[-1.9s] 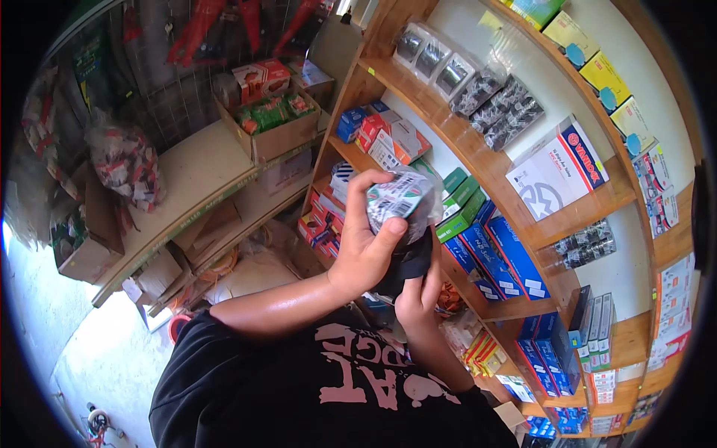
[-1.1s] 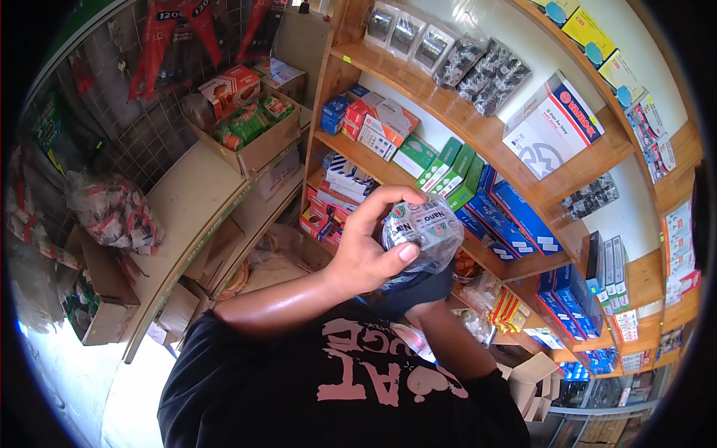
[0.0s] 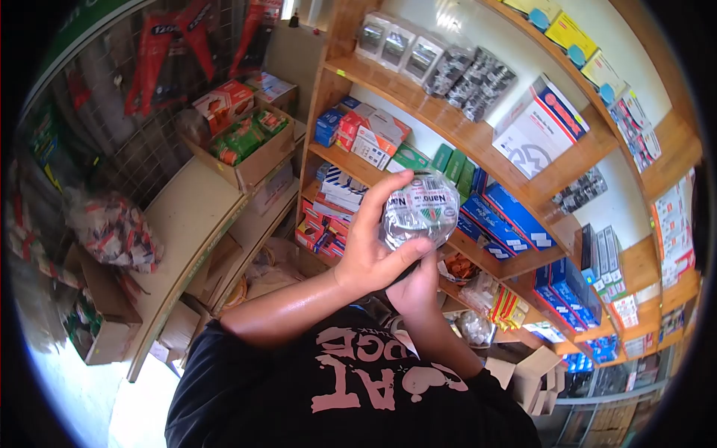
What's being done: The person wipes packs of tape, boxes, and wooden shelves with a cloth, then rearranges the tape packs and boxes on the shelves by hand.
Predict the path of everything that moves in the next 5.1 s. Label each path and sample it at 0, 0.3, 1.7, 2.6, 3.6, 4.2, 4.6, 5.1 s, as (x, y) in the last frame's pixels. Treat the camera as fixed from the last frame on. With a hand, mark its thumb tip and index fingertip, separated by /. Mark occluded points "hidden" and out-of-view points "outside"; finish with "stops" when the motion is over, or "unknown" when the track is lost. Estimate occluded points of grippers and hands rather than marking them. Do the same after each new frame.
black cloth: (403, 272) (408, 260) (518, 312) (578, 249) (450, 309) (399, 232) (356, 240) (409, 263)
wrapped pack of black tape rolls: (419, 213) (474, 160) (447, 71) (496, 95) stops
wrapped pack of black tape rolls: (584, 196) (584, 196) (584, 196) (596, 201) (325, 264) (248, 382) (245, 360) (398, 319)
left hand: (428, 247)/(395, 171) (483, 185)/(467, 122) (464, 58)/(446, 38) (546, 197)/(536, 144) (352, 277)/(314, 224) (242, 417)/(160, 363) (286, 396)/(191, 359) (439, 363)/(357, 330)
right hand: (432, 232)/(407, 208) (424, 247)/(410, 228) (536, 315)/(527, 295) (601, 200)/(612, 197) (448, 300)/(449, 302) (413, 208)/(379, 215) (384, 203)/(348, 202) (397, 283)/(365, 264)

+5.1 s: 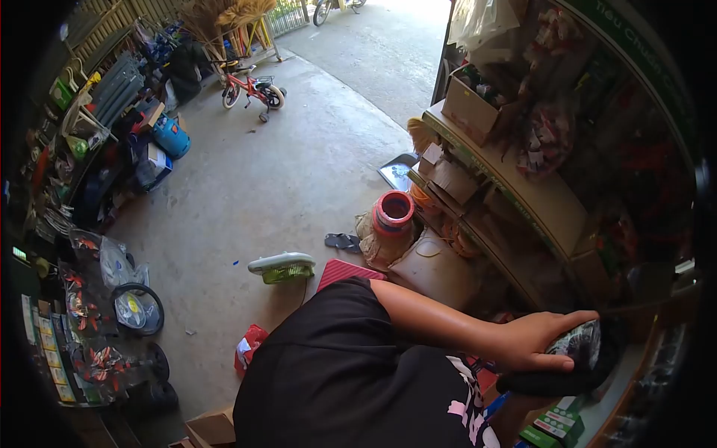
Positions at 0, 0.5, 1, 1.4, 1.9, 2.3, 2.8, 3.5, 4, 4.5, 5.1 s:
black cloth: (566, 375) (556, 447) outside (556, 433) (558, 420) outside outside hidden hidden hidden outside
wrapped pack of black tape rolls: (574, 347) (525, 429) (543, 416) (583, 393) (593, 367) (580, 394) hidden hidden hidden hidden hidden
left hand: (564, 371)/(589, 308) outside/(558, 406) outside/(571, 420) (589, 408)/(590, 401) (619, 363)/(613, 385) (579, 416)/(567, 430) unknown
right hand: (557, 365)/(567, 341) (518, 427)/(547, 405) outside/(564, 447) (545, 426)/(571, 419) (547, 416)/(569, 417) (538, 446)/outside outside unknown

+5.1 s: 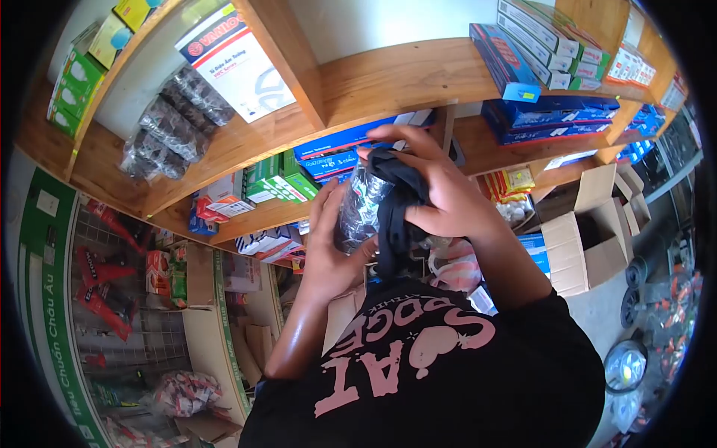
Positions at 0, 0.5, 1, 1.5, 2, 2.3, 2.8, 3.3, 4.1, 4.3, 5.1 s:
black cloth: (398, 207) (377, 222) (422, 257) (418, 253) (335, 226) (332, 241) (327, 191) (284, 243) (315, 199) (307, 258) (364, 191)
wrapped pack of black tape rolls: (361, 207) (361, 237) (364, 242) (345, 238) (359, 263) (334, 247) (325, 241) (289, 231) (328, 234) (295, 230) (339, 218)
left hand: (374, 238)/(349, 183) (371, 278)/(351, 227) (370, 281)/(345, 225) (356, 275)/(306, 221) (322, 241)/(335, 209) (317, 259)/(317, 216) (307, 262)/(299, 218) (271, 242)/(275, 211) (320, 241)/(301, 211) (281, 237)/(268, 215) (327, 229)/(301, 194)
right hand: (397, 202)/(369, 154) (379, 201)/(351, 163) (405, 241)/(366, 200) (392, 237)/(360, 187) (325, 254)/(306, 166) (317, 247)/(293, 185) (306, 172)/(305, 125) (284, 226)/(271, 170) (310, 186)/(303, 151) (314, 279)/(299, 213) (362, 204)/(332, 184)

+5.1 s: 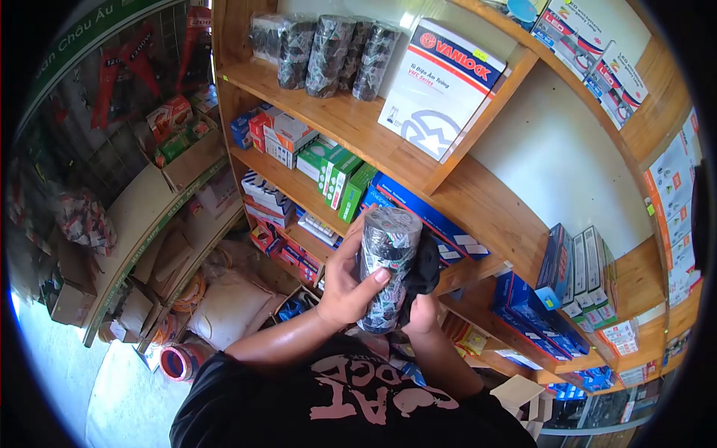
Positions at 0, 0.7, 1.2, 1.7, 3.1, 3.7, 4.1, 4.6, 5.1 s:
black cloth: (422, 269) (472, 339) (467, 353) (469, 335) (495, 181) (484, 186) (409, 307) (442, 435) (449, 428)
wrapped pack of black tape rolls: (387, 267) (365, 61) (357, 63) stops
left hand: (388, 272)/(383, 225) (408, 74)/(379, 16) (384, 60)/(377, 29) (328, 224)/(316, 191) (38, 288)/(28, 227) (106, 318)/(162, 369) (333, 363)/(348, 378) (564, 312)/(540, 322) (565, 314)/(555, 311)
right hand: (414, 276)/(404, 239) (494, 341)/(483, 317) (481, 361)/(484, 337) (487, 338)/(486, 313) (451, 187)/(473, 178) (459, 184)/(472, 181) (409, 321)/(409, 314) (447, 430)/(441, 427) (454, 425)/(450, 423)

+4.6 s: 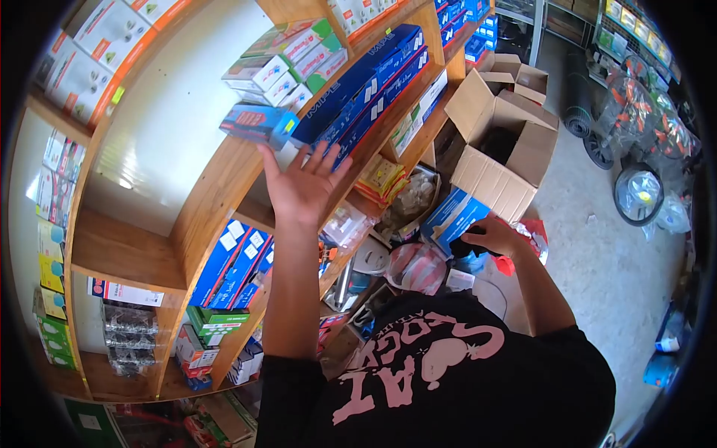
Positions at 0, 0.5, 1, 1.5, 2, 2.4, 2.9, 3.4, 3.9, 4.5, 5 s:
black cloth: (470, 241) (470, 225) (468, 197) (352, 135) (325, 267) (326, 295) (305, 163) (332, 139) (339, 246) (388, 243) (475, 228)
long blue and red box: (259, 124) (262, 137) (268, 153) (360, 228) (295, 227) (270, 245) (319, 227) (363, 248) (303, 226) (326, 210) (332, 167)
left hand: (260, 148)/(305, 149) (268, 139)/(285, 135) (270, 180)/(296, 153) (391, 266)/(380, 230) (299, 284)/(329, 244) (269, 291)/(300, 246) (324, 252)/(325, 226) (351, 250)/(340, 224) (317, 267)/(324, 242) (319, 205)/(345, 195) (341, 150)/(345, 147)
right hand: (461, 240)/(463, 237) (462, 223)/(466, 220) (468, 195)/(470, 193) (391, 154)/(356, 128) (364, 262)/(335, 278) (388, 293)/(352, 311) (338, 205)/(303, 164) (355, 176)/(329, 117) (360, 277)/(329, 233) (405, 234)/(394, 226) (486, 223)/(478, 224)

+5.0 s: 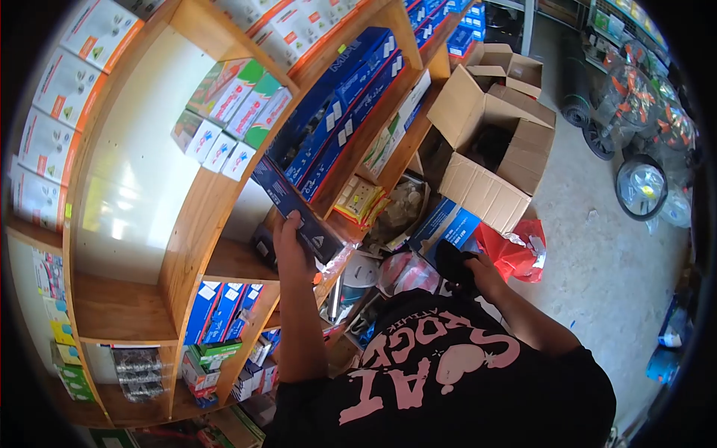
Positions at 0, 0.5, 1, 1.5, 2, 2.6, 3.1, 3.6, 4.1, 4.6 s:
black cloth: (454, 264) (448, 263) (441, 255) (353, 130) (183, 153) (223, 85) (240, 97) (140, 191) (173, 227) (175, 271)
long blue and red box: (297, 211) (269, 161) (294, 121) (285, 155) stops
left hand: (292, 210)/(299, 201) (276, 179)/(256, 154) (294, 163)/(285, 141) (241, 182)/(194, 174) (230, 160)/(201, 161) (218, 137)/(170, 153) (176, 146)/(195, 129) (174, 347)/(163, 309) (180, 372)/(167, 373) (182, 363)/(171, 364)
right hand: (465, 260)/(457, 258) (459, 260)/(450, 257) (456, 253)/(449, 245) (378, 129)/(350, 107) (179, 167)/(186, 145) (230, 99)/(206, 58) (227, 120)/(206, 91) (152, 232)/(140, 193) (170, 249)/(176, 220) (182, 279)/(177, 263)

